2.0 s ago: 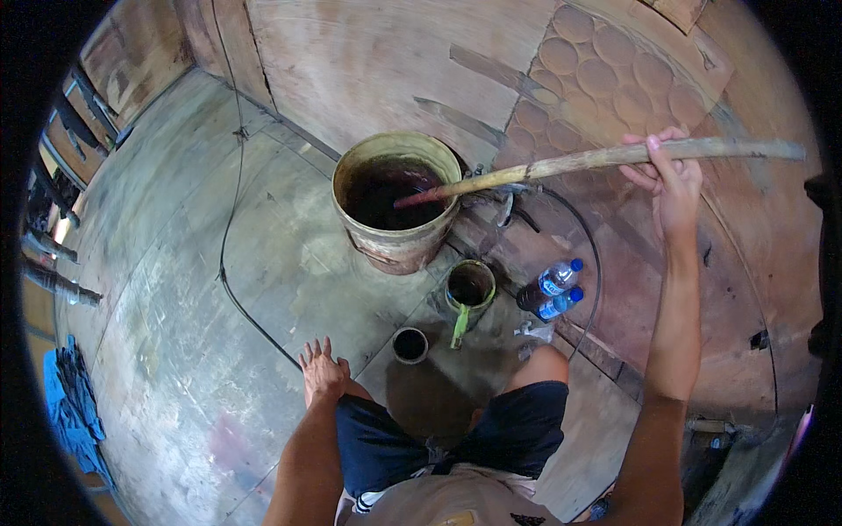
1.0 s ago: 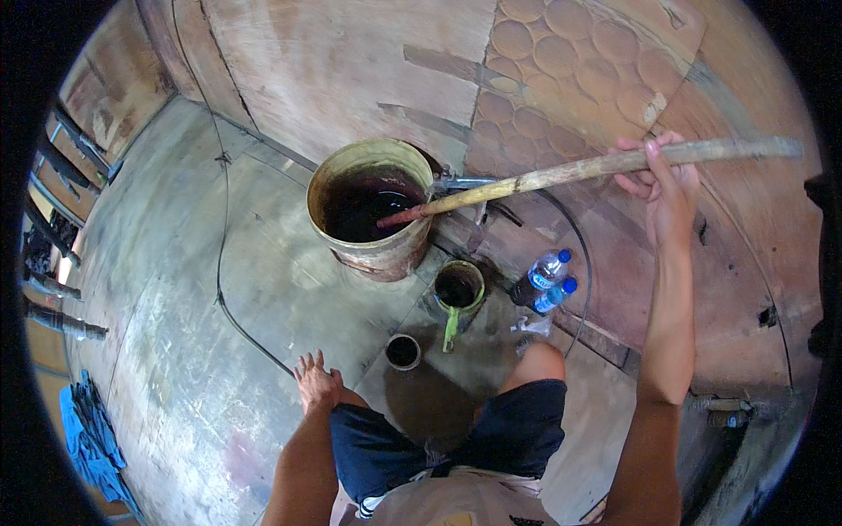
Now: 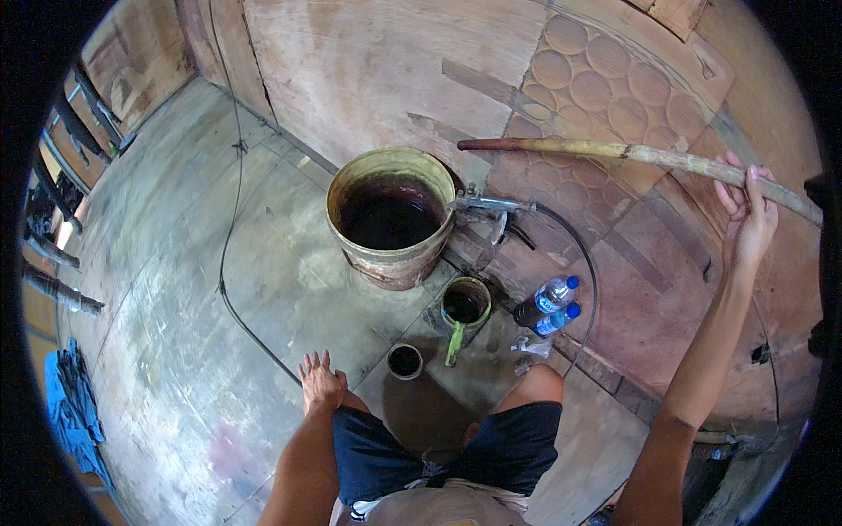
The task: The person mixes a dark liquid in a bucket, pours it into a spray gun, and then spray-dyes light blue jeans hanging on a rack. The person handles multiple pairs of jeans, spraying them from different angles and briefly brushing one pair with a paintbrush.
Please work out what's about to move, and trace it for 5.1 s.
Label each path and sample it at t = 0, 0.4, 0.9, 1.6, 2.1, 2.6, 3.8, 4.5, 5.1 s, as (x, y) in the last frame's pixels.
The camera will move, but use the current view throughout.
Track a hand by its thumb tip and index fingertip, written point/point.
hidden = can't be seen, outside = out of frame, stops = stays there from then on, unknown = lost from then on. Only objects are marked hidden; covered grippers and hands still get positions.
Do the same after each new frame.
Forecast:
long wooden stirring stick: (645, 154) (610, 110) (495, 148) (457, 143) (436, 152) stops
metal spray gun cup: (404, 362) (404, 362) (404, 362) (404, 362) (404, 362) (404, 362) (406, 350) (346, 311) (373, 295)
left hand: (338, 375)/(323, 351) (339, 376)/(324, 351) (341, 381)/(325, 356) (347, 385)/(331, 357) (340, 382)/(324, 356) (338, 368)/(329, 355) (368, 341)/(386, 350) (318, 313)/(358, 292) (333, 300)/(359, 290)
right hand: (751, 169)/(746, 163) (652, 68)/(651, 65) (485, 128)/(495, 120) (453, 140)/(463, 128) (468, 174)/(467, 168) (533, 331)/(525, 338) (412, 370)/(431, 341) (408, 342)/(410, 323) (469, 300)/(473, 298)

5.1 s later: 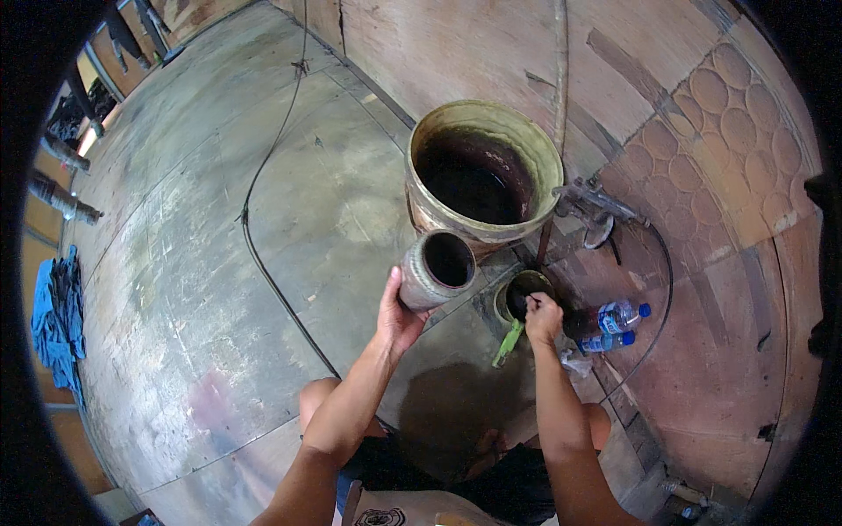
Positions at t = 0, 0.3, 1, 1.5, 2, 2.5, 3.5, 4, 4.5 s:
metal spray gun cup: (437, 270) (448, 270) (452, 283) (408, 260) (404, 248) (391, 245) (397, 244) (406, 240) (415, 235)
green plastic dipper: (524, 297) (524, 297) (524, 297) (527, 299) (560, 293) (477, 179) (473, 198) (464, 166) (486, 159)
small strainer with blue handle: (524, 301) (552, 294) (463, 273) (412, 249) (408, 240) (398, 224) (404, 221) (418, 219) (426, 214)
left hand: (390, 265)/(420, 259) (406, 263)/(436, 262) (407, 265)/(453, 263) (369, 248)/(420, 234) (358, 246)/(406, 229) (345, 246)/(390, 230) (348, 246)/(391, 232) (352, 243)/(401, 226) (368, 237)/(410, 223)
right hand: (530, 297)/(534, 296) (570, 336)/(574, 328) (488, 360)/(510, 342) (496, 342)/(508, 338) (540, 378)/(549, 363) (507, 203)/(507, 191) (479, 208)/(486, 210) (496, 186)/(493, 181) (542, 202)/(534, 184)

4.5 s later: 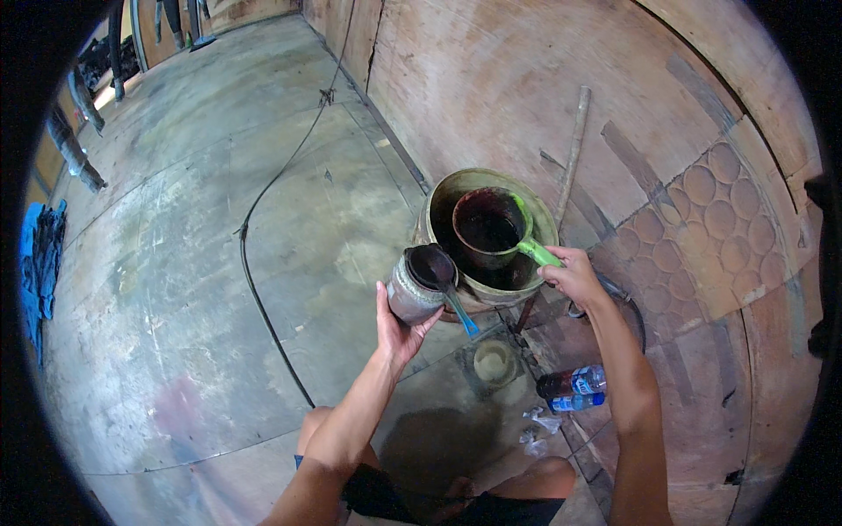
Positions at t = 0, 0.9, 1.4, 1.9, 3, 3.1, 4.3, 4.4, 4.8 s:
green plastic dipper: (492, 226) (493, 240) (484, 240) (479, 239) (478, 238) stops
right hand: (540, 272)/(534, 256) (548, 301)/(548, 276) (543, 301)/(543, 275) (540, 301)/(541, 274) (539, 302)/(540, 274) (539, 302)/(540, 273) (534, 306)/(536, 274) stops

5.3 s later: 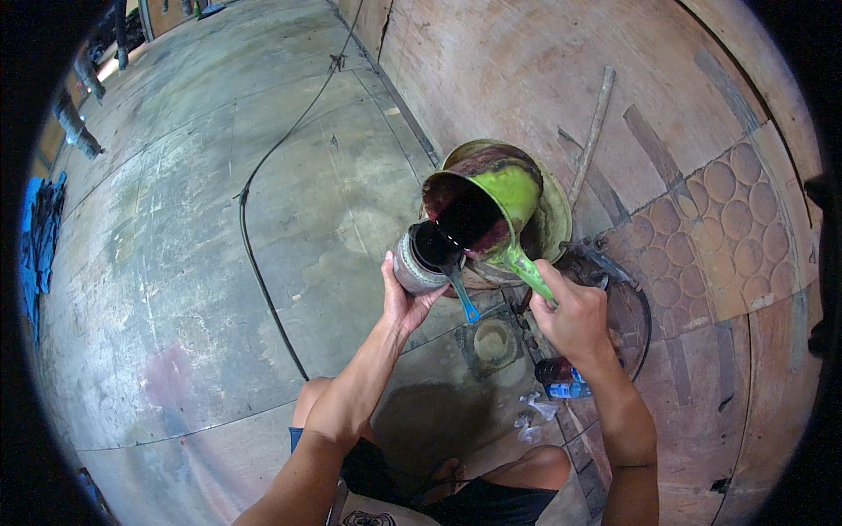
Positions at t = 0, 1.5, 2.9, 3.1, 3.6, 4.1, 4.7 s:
metal spray gun cup: (422, 262) (431, 298) (460, 321) (461, 320) (463, 320) (460, 335) (472, 361)
green plastic dipper: (483, 206) (514, 342) stops
small strainer with blue handle: (437, 247) (438, 291) (475, 326) (481, 324) (501, 348) hidden hidden
metal spray gun with air hose: (604, 263) (604, 263) (604, 263) (604, 263) (604, 263) (594, 262) (585, 251)
left hand: (385, 250)/(424, 246) (400, 277)/(444, 278) (430, 297)/(468, 307) (432, 297)/(470, 305) (433, 296)/(472, 305) (427, 310)/(469, 315) (417, 345)/(463, 339)
right hand: (537, 293)/(538, 259) (491, 389)/(497, 385) (470, 393)/(469, 385) (476, 395)/(476, 386) (504, 372)/(497, 374) (600, 279)/(608, 255) (594, 260)/(595, 256)

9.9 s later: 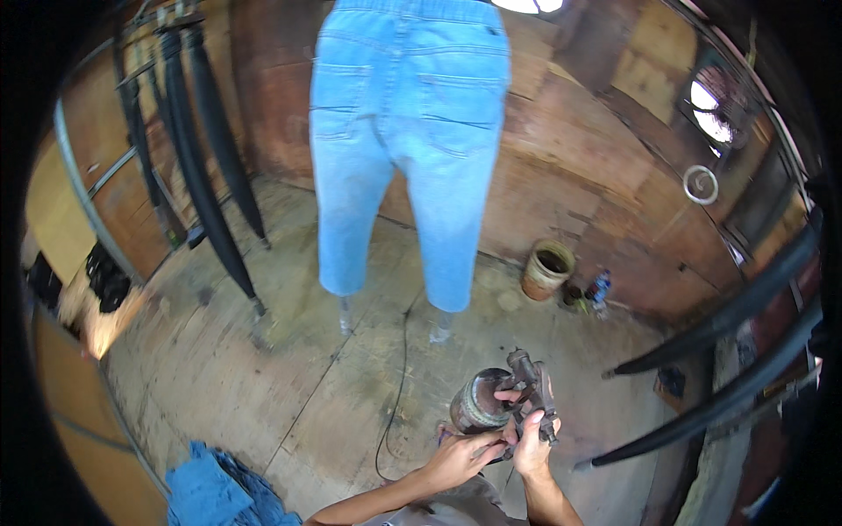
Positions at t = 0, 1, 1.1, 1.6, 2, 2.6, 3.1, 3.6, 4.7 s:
metal spray gun cup: (482, 402) (611, 407) (614, 404) (635, 405) (638, 405) (639, 372) (618, 345) (601, 305) hidden
metal spray gun with air hose: (530, 389) (641, 401) (641, 398) (658, 399) (661, 400) (673, 350) (662, 322) (649, 294) hidden
light blue jeans: (401, 138) (401, 138) (401, 138) (401, 138) (401, 138) (401, 138) (401, 138) (401, 138) (420, 290)
thin hanging wire hook: hidden hidden hidden (706, 193) (679, 262) (694, 281) (688, 276) hidden hidden
left hand: (497, 450)/(498, 441) (590, 446)/(596, 441) (595, 442)/(599, 439) (719, 240)/(689, 191) (712, 222)/(709, 254) (727, 239)/(722, 270) (705, 274)/(691, 255) (371, 330)/(381, 327) (358, 369)/(357, 361)
right hand: (536, 412)/(534, 372) (637, 411)/(647, 393) (639, 406)/(647, 389) (654, 405)/(668, 388) (654, 406)/(668, 389) (675, 356)/(674, 332) (662, 318)/(654, 306) (634, 323)/(666, 318) (445, 374)/(448, 377)

